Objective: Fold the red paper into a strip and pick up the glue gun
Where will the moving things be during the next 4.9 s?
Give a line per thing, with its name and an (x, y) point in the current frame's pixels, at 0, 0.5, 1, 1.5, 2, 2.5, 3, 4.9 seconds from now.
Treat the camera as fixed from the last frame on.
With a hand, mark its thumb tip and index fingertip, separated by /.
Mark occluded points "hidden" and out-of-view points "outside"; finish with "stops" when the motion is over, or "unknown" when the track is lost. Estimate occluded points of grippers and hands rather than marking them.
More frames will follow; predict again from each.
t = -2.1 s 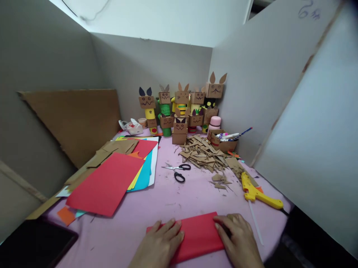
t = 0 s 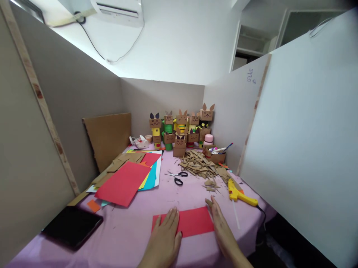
folded red paper strip: (185, 223) (184, 225) (180, 229) (180, 229) (179, 229) (185, 225) (184, 223) (181, 227)
right hand: (215, 203)/(211, 196) (198, 203)/(192, 196) (204, 201)/(196, 199) (205, 203)/(196, 199) (203, 203)/(195, 199) (167, 236)/(167, 214) (176, 242)/(180, 217) (209, 245)/(214, 221)

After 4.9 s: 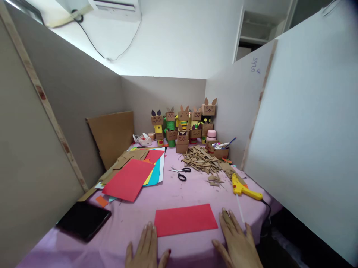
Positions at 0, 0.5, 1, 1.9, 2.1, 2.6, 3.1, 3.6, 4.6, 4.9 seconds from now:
folded red paper strip: (185, 220) (183, 218) (185, 216) (192, 226) (192, 228) (192, 227) (192, 227) (193, 231) (193, 228) (192, 224)
left hand: (163, 249)/(157, 227) (172, 227)/(164, 208) (166, 231)/(168, 224) (185, 258)/(192, 255) (182, 262)/(188, 256) (186, 259)/(190, 255) (185, 255)/(192, 255) (189, 267)/(192, 258) (186, 263)/(191, 259) (189, 255)/(192, 252)
right hand: (212, 237)/(217, 214) (186, 228)/(191, 207) (197, 229)/(197, 208) (198, 248)/(189, 241) (202, 254)/(192, 245) (218, 220)/(212, 207) (213, 220)/(207, 210) (188, 215)/(185, 199) outside/(197, 247) (208, 253)/(199, 249)

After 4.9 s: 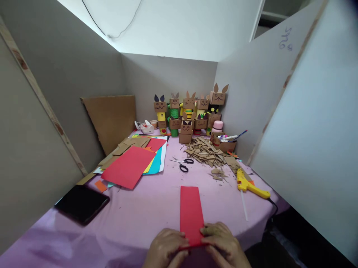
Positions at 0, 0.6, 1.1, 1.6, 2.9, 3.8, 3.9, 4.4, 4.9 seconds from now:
folded red paper strip: (191, 217) (191, 217) (191, 216) (192, 215) (188, 202) (185, 204) (184, 205) (186, 210) (185, 212)
left hand: (187, 251)/(191, 247) (179, 230)/(189, 223) (181, 219)/(188, 221) (179, 217)/(187, 222) (175, 214)/(177, 192) unknown
right hand: (207, 249)/(198, 244) (204, 229)/(204, 241) (205, 208)/(195, 201) (205, 219)/(197, 219) (199, 208)/(193, 196) unknown

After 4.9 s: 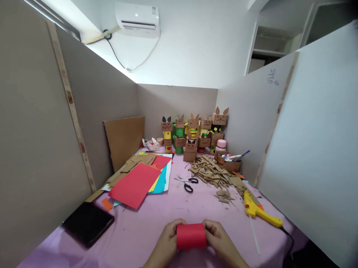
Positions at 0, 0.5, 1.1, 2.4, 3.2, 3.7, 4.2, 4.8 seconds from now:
folded red paper strip: (191, 236) (189, 236) (190, 239) (192, 246) (194, 244) (195, 247) (192, 243) (192, 243)
left hand: (187, 238)/(188, 236) (185, 239)/(186, 238) (187, 239)/(188, 239) (188, 245)/(191, 245) (190, 238)/(186, 246) (189, 246)/(191, 247) (188, 243)/(187, 244) (188, 241)/(189, 244)
right hand: (197, 230)/(203, 238) (197, 228)/(200, 240) (198, 236)/(200, 239) (200, 235)/(203, 247) (198, 233)/(206, 246) (199, 236)/(203, 243) stops

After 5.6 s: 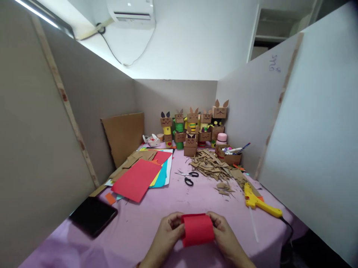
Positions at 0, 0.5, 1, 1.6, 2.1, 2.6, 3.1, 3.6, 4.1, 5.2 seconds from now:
folded red paper strip: (198, 229) (200, 232) (197, 233) (193, 235) (195, 236) (200, 233) (202, 236) (201, 235) (198, 240) (198, 235)
left hand: (190, 225)/(191, 222) (187, 228)/(190, 231) (186, 223)/(189, 235) (185, 227)/(193, 228) (187, 228)/(195, 230) (186, 227)/(189, 224) (187, 230)/(190, 236) (188, 234)/(189, 236) (186, 233)/(187, 241) (180, 221)/(185, 235)
right hand: (200, 224)/(200, 227) (198, 230)/(200, 228) (198, 230)/(198, 226) (199, 227)/(196, 226) (202, 227)/(203, 227) (204, 230)/(204, 224) (202, 238)/(204, 225) (202, 236)/(206, 228) (203, 232)/(206, 230) (200, 235)/(197, 224)

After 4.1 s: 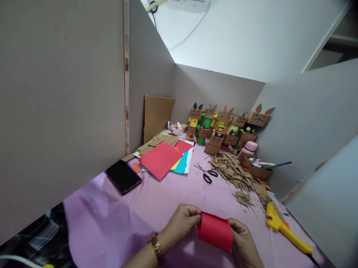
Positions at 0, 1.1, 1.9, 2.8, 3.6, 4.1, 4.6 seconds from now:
folded red paper strip: (215, 232) (218, 227) (201, 237) (204, 241) (206, 240) (207, 237) (208, 233)
left hand: (205, 221)/(205, 228) (204, 208)/(204, 222) (202, 206)/(201, 213) (206, 212)/(204, 219) (208, 212)/(204, 219) (211, 218)/(205, 225) (212, 213)/(206, 220)
right hand: (221, 227)/(223, 226) (219, 228)/(217, 217) (224, 221)/(216, 211) (216, 220)/(217, 232) (216, 218)/(213, 225) (214, 214)/(211, 220) (214, 212)/(212, 219)

